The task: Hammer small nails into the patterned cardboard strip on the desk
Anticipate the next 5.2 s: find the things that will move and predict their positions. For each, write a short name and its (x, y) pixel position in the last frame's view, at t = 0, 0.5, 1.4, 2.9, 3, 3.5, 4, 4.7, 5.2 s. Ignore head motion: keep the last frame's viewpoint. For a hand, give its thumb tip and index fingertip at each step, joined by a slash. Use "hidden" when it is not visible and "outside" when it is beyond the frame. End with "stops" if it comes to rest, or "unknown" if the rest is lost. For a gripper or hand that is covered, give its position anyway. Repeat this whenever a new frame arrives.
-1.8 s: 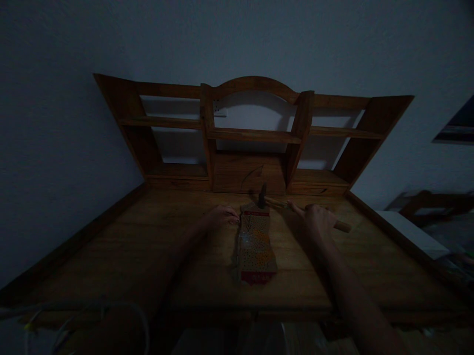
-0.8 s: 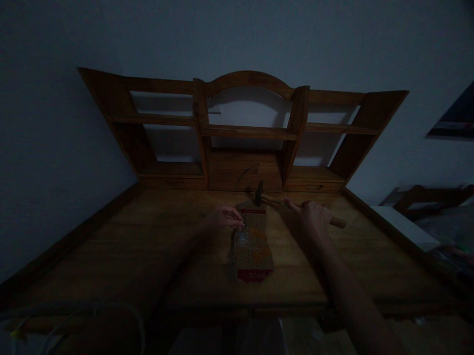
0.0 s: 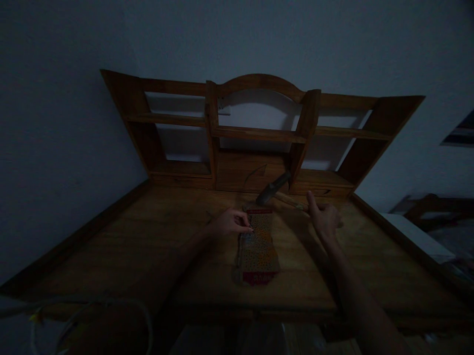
wooden-handled hammer: (295, 204) (287, 212) (295, 207) (287, 211) (284, 216) (291, 210) (295, 205) (288, 210) (289, 206)
right hand: (308, 195)/(310, 212) (302, 198)/(306, 210) (311, 195)/(312, 210) (299, 199)/(305, 211) (297, 201)/(305, 210) (305, 197)/(310, 209) (311, 194)/(312, 209) (299, 197)/(306, 209) (301, 196)/(306, 207)

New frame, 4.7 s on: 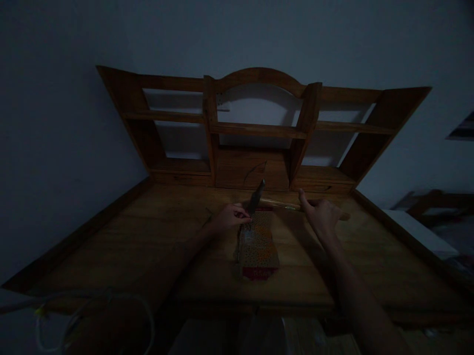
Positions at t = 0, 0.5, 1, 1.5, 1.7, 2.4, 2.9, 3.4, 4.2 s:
wooden-handled hammer: (287, 206) (289, 202) (288, 202) (293, 196) (292, 195) (285, 200) (284, 199) (281, 206) (279, 207)
small metal nail: (209, 210) (209, 210) (209, 210) (212, 206) (213, 205) (217, 200) (234, 206) (246, 214) (253, 232)
left hand: (251, 221)/(249, 220) (251, 222)/(250, 222) (251, 222)/(250, 223) (232, 209)/(232, 206) (211, 208)/(211, 205) (218, 203)/(217, 201) (234, 208)/(234, 205) (244, 215)/(244, 214) (252, 230)/(249, 230)
right hand: (299, 194)/(306, 205) (301, 192)/(306, 204) (297, 193)/(305, 205) (307, 190)/(307, 208) (305, 193)/(305, 209) (302, 194)/(303, 213) (295, 198)/(300, 214) (284, 204)/(297, 214) (285, 205)/(297, 215)

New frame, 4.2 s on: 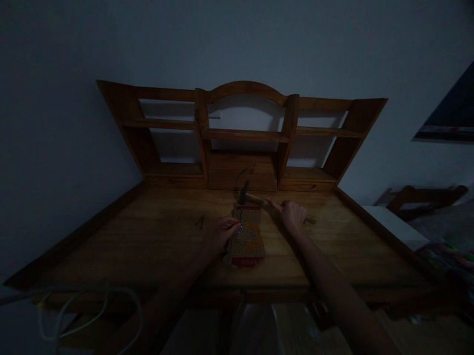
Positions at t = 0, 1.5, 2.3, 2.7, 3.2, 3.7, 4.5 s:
wooden-handled hammer: (267, 204) (272, 205) (269, 209) (278, 202) (274, 197) (271, 203) (273, 205)
left hand: (240, 225)/(238, 225) (241, 228)/(238, 230) (241, 229)/(238, 232) (241, 229)/(239, 231) (240, 227)/(242, 223) (240, 227)/(241, 227) (205, 216)/(204, 216)
right hand: (271, 201)/(283, 211) (284, 192)/(289, 202) (281, 194)/(288, 203) (293, 188)/(293, 204) (278, 197)/(287, 214) (275, 202)/(286, 217) (278, 203)/(288, 212)

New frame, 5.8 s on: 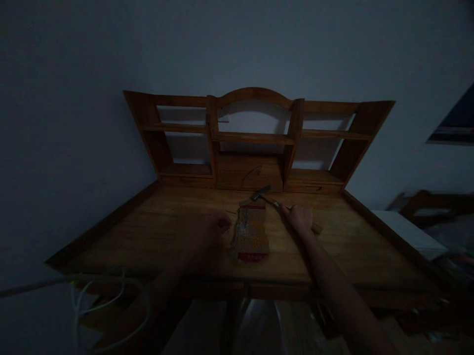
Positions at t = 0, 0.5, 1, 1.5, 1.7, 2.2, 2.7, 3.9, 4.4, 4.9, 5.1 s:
wooden-handled hammer: (277, 205) (277, 205) (281, 202) (287, 205) (283, 206) (280, 208) (280, 205) (279, 206) (284, 205) (277, 208) (284, 203)
small metal nail: (229, 224) (236, 226) (244, 224) (243, 224) (244, 225) stops
small metal nail: (230, 212) (221, 198) stops
left hand: (228, 226)/(229, 224) (235, 225)/(235, 225) (243, 226)/(243, 226) (244, 227)/(245, 227) stops
right hand: (281, 205)/(293, 213) (281, 205)/(292, 214) (290, 194)/(295, 209) (307, 192)/(305, 206) (303, 192)/(301, 206) (301, 192)/(301, 207) (301, 190)/(300, 205) (299, 192)/(298, 206) (306, 190)/(301, 205) (299, 194)/(299, 207) (309, 190)/(302, 204)

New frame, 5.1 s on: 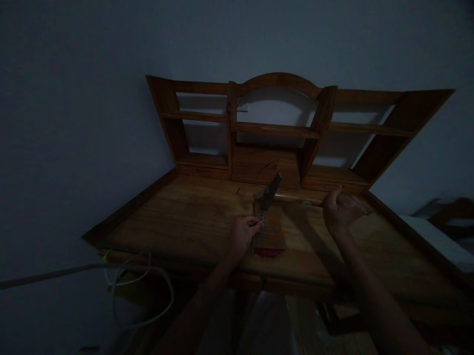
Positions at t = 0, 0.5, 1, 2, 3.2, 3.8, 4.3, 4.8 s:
wooden-handled hammer: (305, 201) (311, 194) (312, 226) (299, 228) (302, 224) stops
right hand: (336, 189)/(326, 203) (319, 206)/(322, 221) (335, 247)/(334, 237) (316, 249)/(316, 243) (322, 252)/(322, 245) (325, 247)/(324, 242) stops

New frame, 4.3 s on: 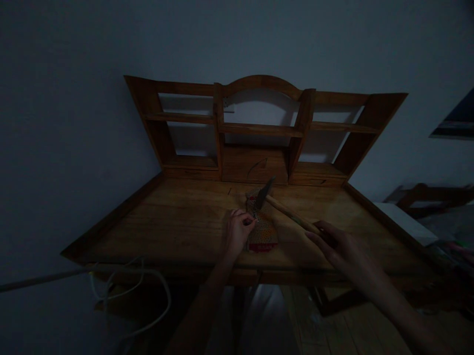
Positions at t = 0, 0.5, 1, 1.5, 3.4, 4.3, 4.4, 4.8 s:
wooden-handled hammer: (293, 216) (293, 217) (286, 220) (293, 188) (296, 194) (291, 197) stops
small metal nail: (230, 190) (230, 190) (230, 190) (230, 190) (238, 184) (254, 216) (252, 215) (251, 222)
left hand: (256, 220)/(254, 224) (255, 221)/(253, 224) (255, 222)/(253, 225) (244, 229)/(256, 213) (236, 190)/(237, 189) (250, 222)/(250, 216) (248, 221)/(250, 215) (245, 222)/(248, 220)
right hand: (312, 237)/(311, 230) (310, 237)/(310, 230) (307, 240)/(304, 234) (304, 203)/(308, 208) (300, 200)/(305, 201) (294, 202)/(300, 204) stops

